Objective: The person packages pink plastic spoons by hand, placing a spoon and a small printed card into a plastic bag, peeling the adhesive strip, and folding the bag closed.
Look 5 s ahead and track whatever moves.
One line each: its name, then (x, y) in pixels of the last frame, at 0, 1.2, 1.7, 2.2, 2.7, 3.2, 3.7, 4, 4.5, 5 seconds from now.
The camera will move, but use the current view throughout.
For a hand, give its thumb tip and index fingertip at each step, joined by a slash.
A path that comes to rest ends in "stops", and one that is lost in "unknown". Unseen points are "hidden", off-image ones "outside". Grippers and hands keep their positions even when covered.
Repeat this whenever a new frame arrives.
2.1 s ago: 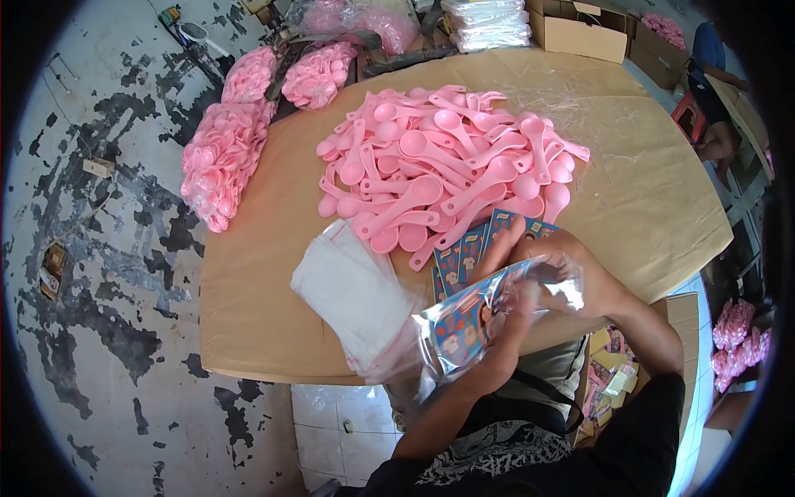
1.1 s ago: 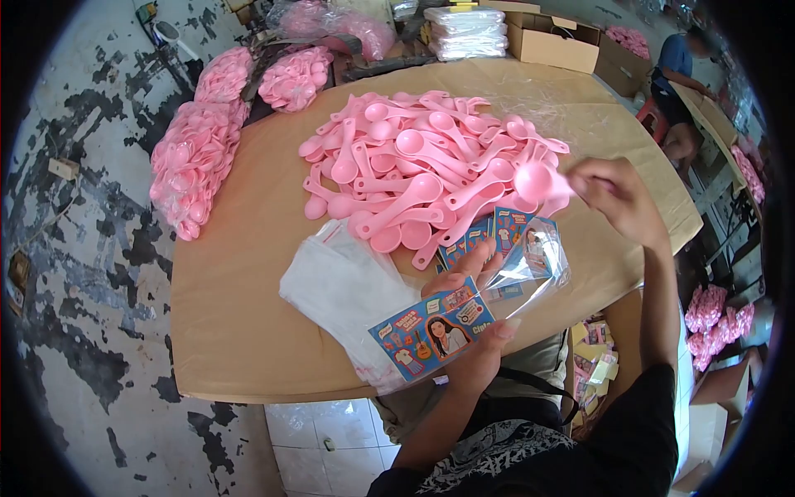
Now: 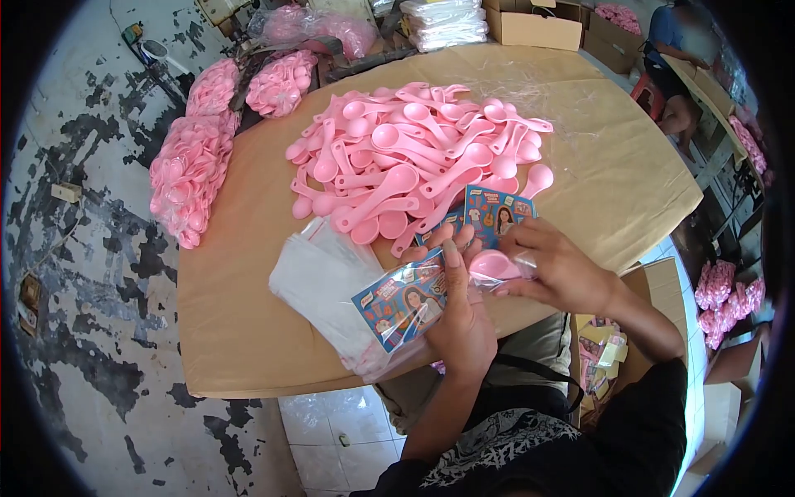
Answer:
clear plastic bag: (441, 288) (469, 272) (518, 203) (510, 243) (518, 273) (493, 287) (496, 305) (478, 297) (475, 293) (477, 290)
blue printed card with yellow back: (405, 302) (421, 305) (495, 243) (516, 275) (529, 296) (499, 322) (493, 345) (481, 328) (479, 318) (480, 317)
pink plastic spoon: (507, 266) (547, 229) (530, 186) (509, 227) (510, 263) (485, 282) (489, 300) (461, 301) (461, 292) (463, 290)
left hand: (448, 257)/(422, 235) (467, 284)/(419, 248) (650, 337)/(632, 260) (520, 242)/(472, 206) (482, 259)/(477, 227) (464, 260)/(454, 230) (476, 276)/(479, 246) (433, 277)/(431, 234) (421, 279)/(442, 252) (425, 269)/(452, 238)
right hand: (502, 293)/(494, 261) (563, 218)/(557, 215) (547, 158)/(549, 143) (481, 180)/(475, 161) (485, 202)/(473, 185) (479, 232)/(468, 211) (498, 230)/(499, 223) (587, 76)/(579, 74) (559, 105)/(543, 89) (596, 98)/(582, 79)

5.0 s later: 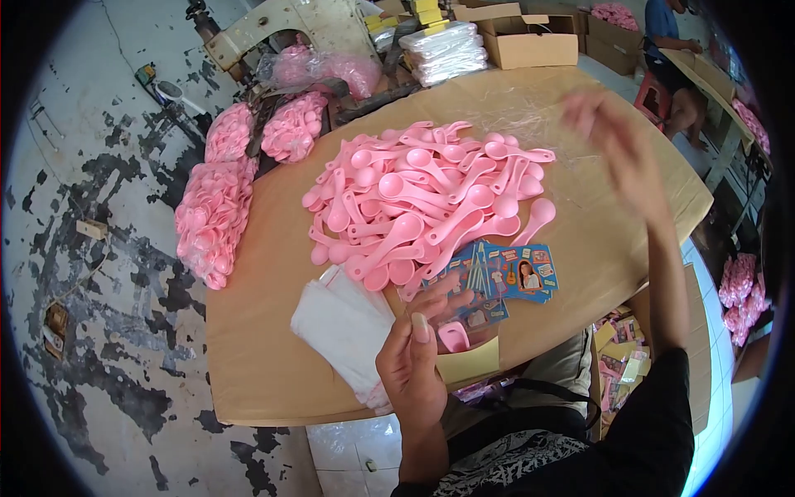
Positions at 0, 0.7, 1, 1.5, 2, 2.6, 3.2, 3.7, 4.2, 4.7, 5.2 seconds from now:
clear plastic bag: (466, 338) (470, 326) (482, 311) (498, 297) (520, 322) (533, 316) (608, 280) (627, 250) hidden hidden hidden
blue printed card with yellow back: (468, 362) (475, 349) (490, 350) (507, 337) (524, 334) (538, 329) (610, 290) (631, 258) hidden hidden hidden
pink plastic spoon: (453, 338) (460, 323) (473, 313) (484, 303) (499, 305) (508, 299) (598, 249) (606, 220) hidden hidden hidden
left hand: (418, 322)/(443, 292) (429, 309)/(453, 284) (445, 298)/(452, 269) (471, 301)/(470, 277) (473, 310)/(487, 303) (523, 319)/(503, 306) outside outside/(621, 492) outside/(623, 489) outside/(605, 479) outside/(580, 493)
right hand: (584, 131)/(569, 112) (549, 292)/(529, 228) (486, 323)/(464, 297) (507, 277)/(489, 270) (542, 277)/(528, 287) (533, 276)/(521, 253) (618, 253)/(616, 240) (625, 217)/(624, 197) (684, 227)/(681, 220) (603, 195)/(595, 175) (625, 197)/(621, 173)

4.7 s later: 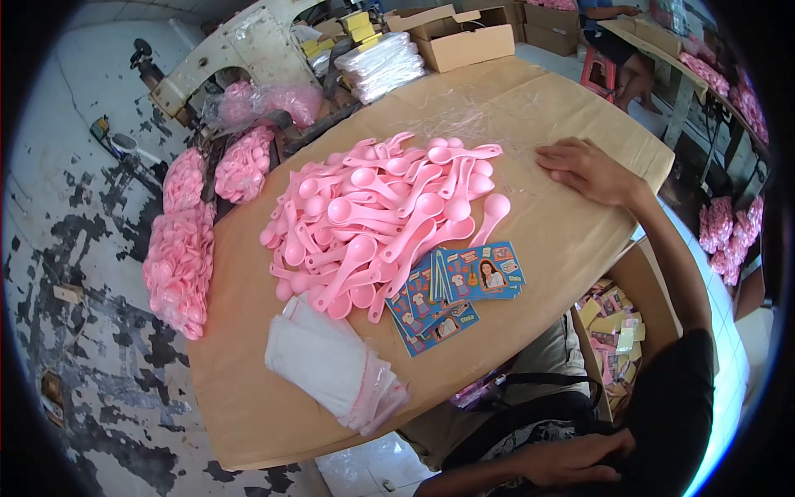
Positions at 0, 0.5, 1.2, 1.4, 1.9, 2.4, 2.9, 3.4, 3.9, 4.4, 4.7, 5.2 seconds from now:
clear plastic bag: hidden hidden hidden (295, 364) (295, 331) (284, 257) (273, 271) (287, 279) (267, 277) (245, 270) (256, 264) (274, 271)
blue printed card with yellow back: (482, 272) (482, 272) (482, 272) (482, 272) (482, 272) (482, 272) (482, 272) (466, 245) (340, 230) (309, 262) (301, 255) (283, 270)
left hand: (612, 480)/(620, 455) outside/(593, 478) (358, 425)/(337, 411) (341, 409)/(308, 380) (344, 396)/(329, 374) (274, 238)/(298, 224) (261, 251)/(282, 239) (283, 263)/(297, 247) (260, 259)/(278, 239) (258, 254)/(270, 239) (263, 254)/(273, 238) (251, 263)/(264, 226)
right hand: (557, 177)/(545, 158) (579, 174)/(570, 151) (340, 349)/(345, 329) (327, 352)/(342, 337) (341, 305)/(342, 301) (331, 243)/(328, 241) (448, 275)/(430, 242) (447, 239)/(453, 236) (321, 213)/(322, 217) (306, 266)/(298, 259) (314, 262)/(308, 258) (306, 264)/(294, 269)

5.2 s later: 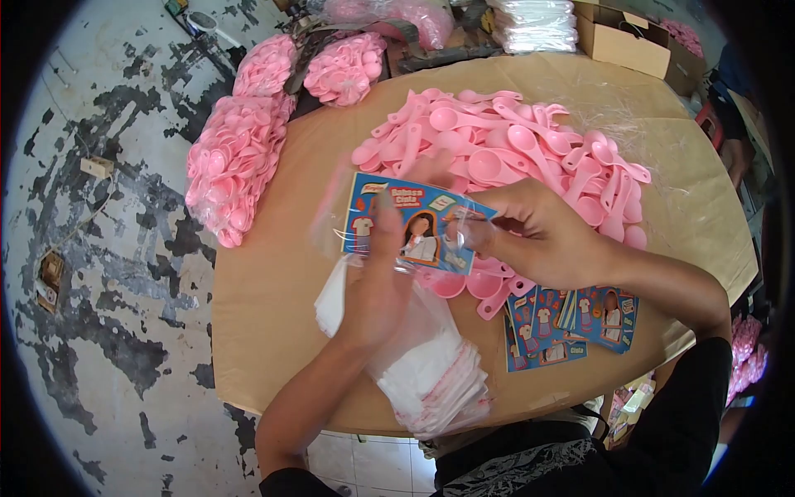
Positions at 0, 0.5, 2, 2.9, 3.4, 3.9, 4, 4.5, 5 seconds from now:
clear plastic bag: (397, 221) (420, 255) (376, 222) (364, 229) (413, 193) (602, 217) (575, 251) (519, 296) (509, 306)
blue printed card with yellow back: (412, 224) (402, 257) (348, 229) (341, 231) (382, 199) (589, 243) (574, 271) (520, 329) (513, 330)
pink plastic spoon: hidden hidden (482, 185) (470, 209) (508, 180) (597, 187) (563, 232) (516, 276) (500, 280)
left hand: (383, 206)/(401, 151) (445, 260)/(428, 176) (382, 209)/(358, 163) (416, 218)/(362, 167) (354, 195)/(361, 167) (458, 246)/(427, 170) (507, 317)/(474, 204) (481, 282)/(495, 256) (469, 262)/(471, 229)
right hand: (460, 234)/(433, 229) (449, 237)/(459, 242) (520, 177)/(498, 172) (483, 216)/(476, 193) (538, 163)/(534, 163) (617, 133)/(614, 128) (572, 184)/(571, 179) (505, 208)/(485, 164) (500, 236)/(494, 216)

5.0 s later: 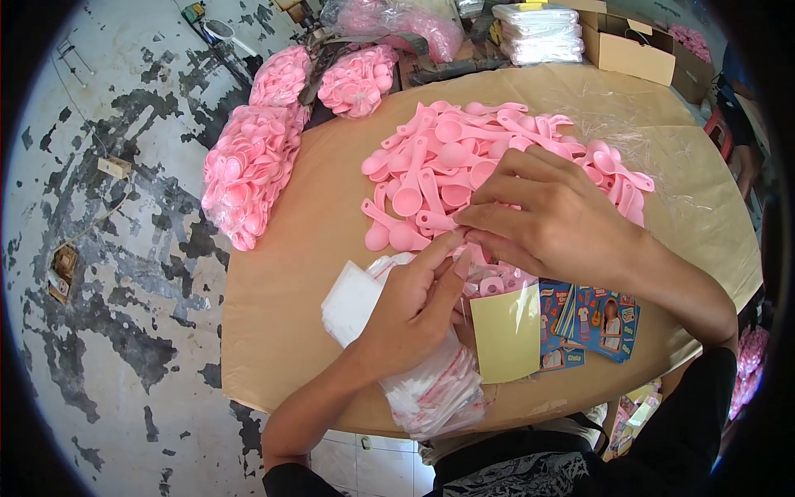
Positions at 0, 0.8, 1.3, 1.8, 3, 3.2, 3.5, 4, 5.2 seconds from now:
clear plastic bag: (503, 311) (500, 282) (497, 290) (503, 298) (506, 302) (507, 304) (510, 307) (511, 301) (499, 301)
blue printed card with yellow back: (507, 334) (507, 312) (499, 313) (504, 325) (506, 332) (506, 334) (510, 337) (509, 333) (500, 330)
pink plastic spoon: (494, 285) (486, 267) (480, 263) (488, 277) (491, 281) (492, 284) (497, 287) (494, 283) (480, 276)
left hand: (464, 267)/(468, 236) (441, 244)/(457, 215) (458, 244)/(482, 238) (466, 251)/(490, 250) (474, 262)/(493, 256) (474, 266)/(493, 258) (480, 273)/(494, 264) (479, 274)/(493, 261) (466, 253)/(486, 253)
right hand: (494, 242)/(488, 223) (637, 77)/(637, 89) (635, 58)/(623, 55) (629, 107)/(621, 108) (626, 92)/(618, 79) (615, 80)/(610, 77) (614, 75)/(603, 61) (651, 94)/(625, 70) (626, 99)/(639, 104)

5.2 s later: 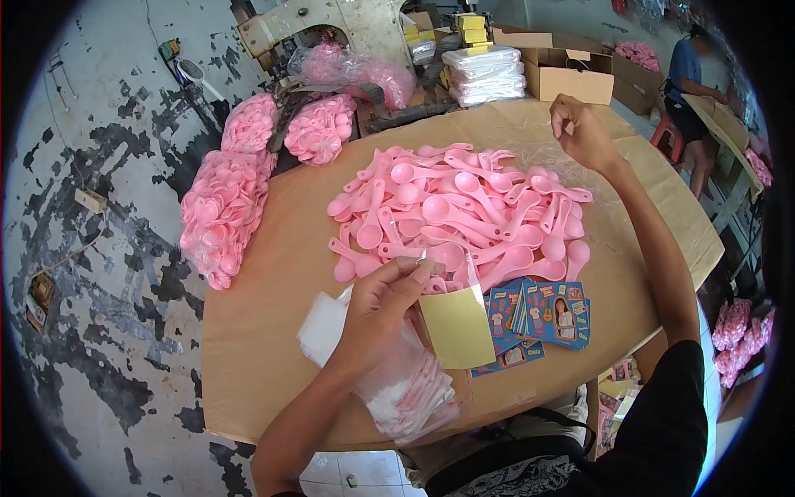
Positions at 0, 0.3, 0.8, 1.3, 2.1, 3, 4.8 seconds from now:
clear plastic bag: (453, 304) (453, 306) (453, 308) (453, 301) (445, 297) (456, 313) (482, 260)
blue printed card with yellow back: (457, 328) (456, 328) (458, 328) (456, 322) (448, 318) (459, 317) (486, 269)
pink plastic spoon: (435, 286) (435, 286) (437, 286) (435, 282) (428, 279) (435, 265) (453, 231)
left hand: (421, 267)/(438, 268) (425, 272)/(439, 268) (425, 269)/(441, 267) (422, 269)/(438, 265) (408, 261)/(426, 248) (414, 275)/(432, 270) unknown
right hand: (556, 126)/(567, 128) (554, 126)/(562, 122) (567, 126)/(559, 109) (511, 171)/(501, 161) (453, 279)/(431, 264) (487, 255)/(465, 267) (490, 240)/(483, 223)

